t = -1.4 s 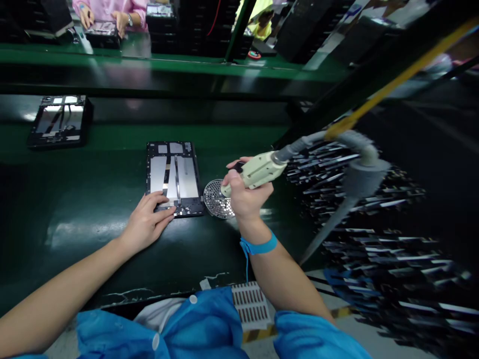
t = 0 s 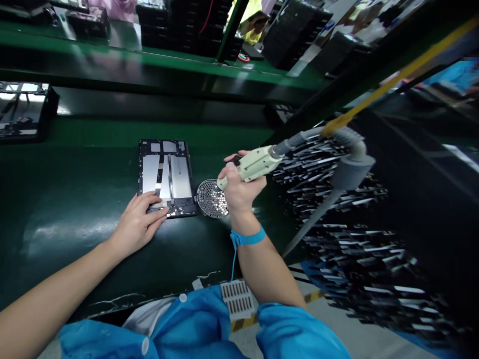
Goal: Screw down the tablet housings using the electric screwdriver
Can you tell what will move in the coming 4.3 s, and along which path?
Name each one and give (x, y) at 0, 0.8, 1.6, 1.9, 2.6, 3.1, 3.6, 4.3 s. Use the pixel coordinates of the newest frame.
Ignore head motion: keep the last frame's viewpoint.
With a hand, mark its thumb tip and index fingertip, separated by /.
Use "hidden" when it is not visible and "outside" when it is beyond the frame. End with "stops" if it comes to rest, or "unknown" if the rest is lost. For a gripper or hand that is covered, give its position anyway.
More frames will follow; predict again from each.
pale green electric screwdriver: (254, 165) (252, 174) (194, 195) (206, 187) (258, 162) (253, 165) (268, 168) (192, 192)
right hand: (229, 162)/(239, 154) (215, 172)/(226, 162) (159, 199)/(169, 182) (174, 189)/(184, 174) (233, 160)/(242, 154) (231, 163)/(239, 157) (231, 164)/(241, 156) (162, 196)/(170, 182)

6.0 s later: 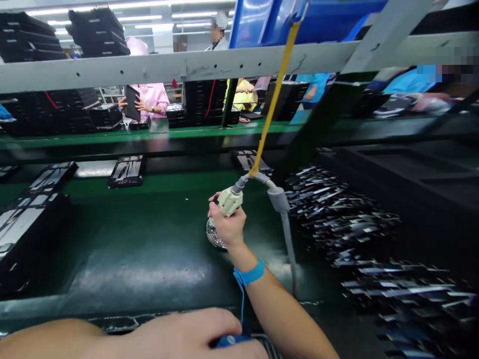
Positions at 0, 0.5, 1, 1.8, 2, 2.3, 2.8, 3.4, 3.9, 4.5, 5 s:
pale green electric screwdriver: (229, 200) (258, 214) (262, 223) (246, 188) (248, 198) (247, 199) (241, 197) (244, 202) (237, 200) (236, 200) (209, 216)
open tablet housing: (251, 162) (251, 162) (251, 162) (174, 221) (177, 229) (179, 227) (180, 231) (182, 226) (182, 211) (180, 210) (175, 210)
right hand: (211, 203)/(215, 198) (242, 214)/(243, 210) (248, 220)/(248, 212) (226, 190)/(231, 186) (228, 198)/(233, 192) (227, 199)/(233, 194) (223, 200)/(227, 194) (223, 203)/(227, 198) (218, 200)/(223, 195) (217, 201)/(222, 195) (187, 222)/(191, 211)

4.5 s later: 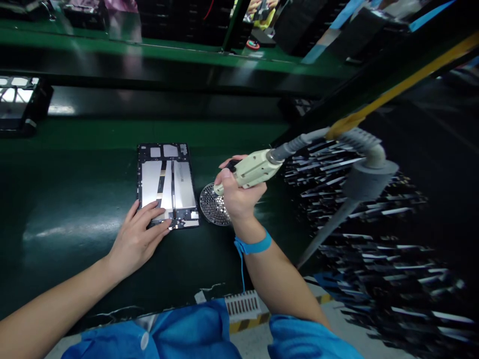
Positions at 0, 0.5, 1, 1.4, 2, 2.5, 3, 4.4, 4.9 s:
pale green electric screwdriver: (253, 170) (223, 208) (209, 217) (254, 198) (259, 175) (272, 184) (199, 210) hidden hidden
open tablet housing: (168, 185) (158, 186) (157, 185) (164, 187) (164, 187) (155, 188) (146, 185) (73, 102) (73, 102)
left hand: (161, 229)/(170, 223) (164, 229)/(173, 221) (162, 228)/(171, 223) (162, 229)/(171, 223) (162, 229)/(171, 223) (168, 233)/(172, 218) (168, 233)/(172, 218) (38, 178)/(35, 164) unknown
right hand: (223, 169)/(231, 160) (183, 212)/(190, 195) (169, 219)/(177, 203) (206, 197)/(218, 182) (229, 171)/(238, 164) (223, 180)/(235, 170) (162, 216)/(169, 197) unknown

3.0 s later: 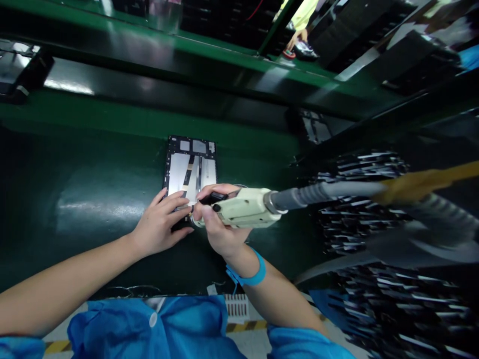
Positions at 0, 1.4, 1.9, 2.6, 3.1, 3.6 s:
pale green electric screwdriver: (243, 208) hidden hidden (291, 191) (287, 194) (285, 196)
open tablet housing: (192, 176) (134, 83) stops
open tablet housing: hidden outside outside (106, 185) (195, 203) (194, 200)
left hand: (188, 226)/(195, 212) (80, 151)/(76, 138) unknown

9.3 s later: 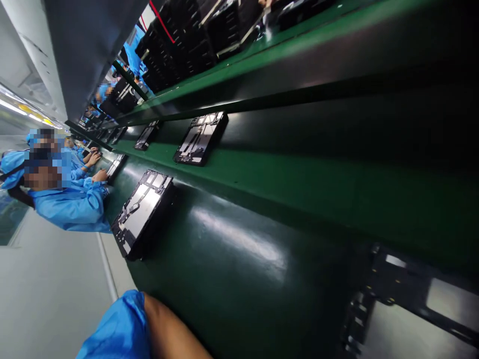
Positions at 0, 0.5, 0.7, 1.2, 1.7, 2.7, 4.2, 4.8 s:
open tablet housing: (415, 314) (415, 314) (430, 343) outside outside outside outside outside

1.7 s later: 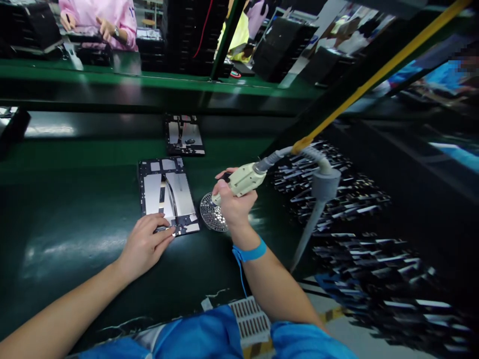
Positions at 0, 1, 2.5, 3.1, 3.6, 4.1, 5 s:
pale green electric screwdriver: (244, 179) (219, 211) (234, 181) (207, 212) (202, 214) (207, 213) (183, 221)
left hand: (170, 235)/(175, 231) (171, 235)/(177, 230) (169, 236)/(172, 227) (172, 239)/(174, 224) (171, 237)/(175, 224) (172, 238)/(175, 224) (164, 243)/(169, 235)
right hand: (219, 179)/(226, 172) (184, 215)/(192, 201) (210, 180)/(217, 173) (175, 217)/(181, 200) (168, 220)/(174, 203) (172, 218)/(176, 204) (153, 231)/(162, 223)

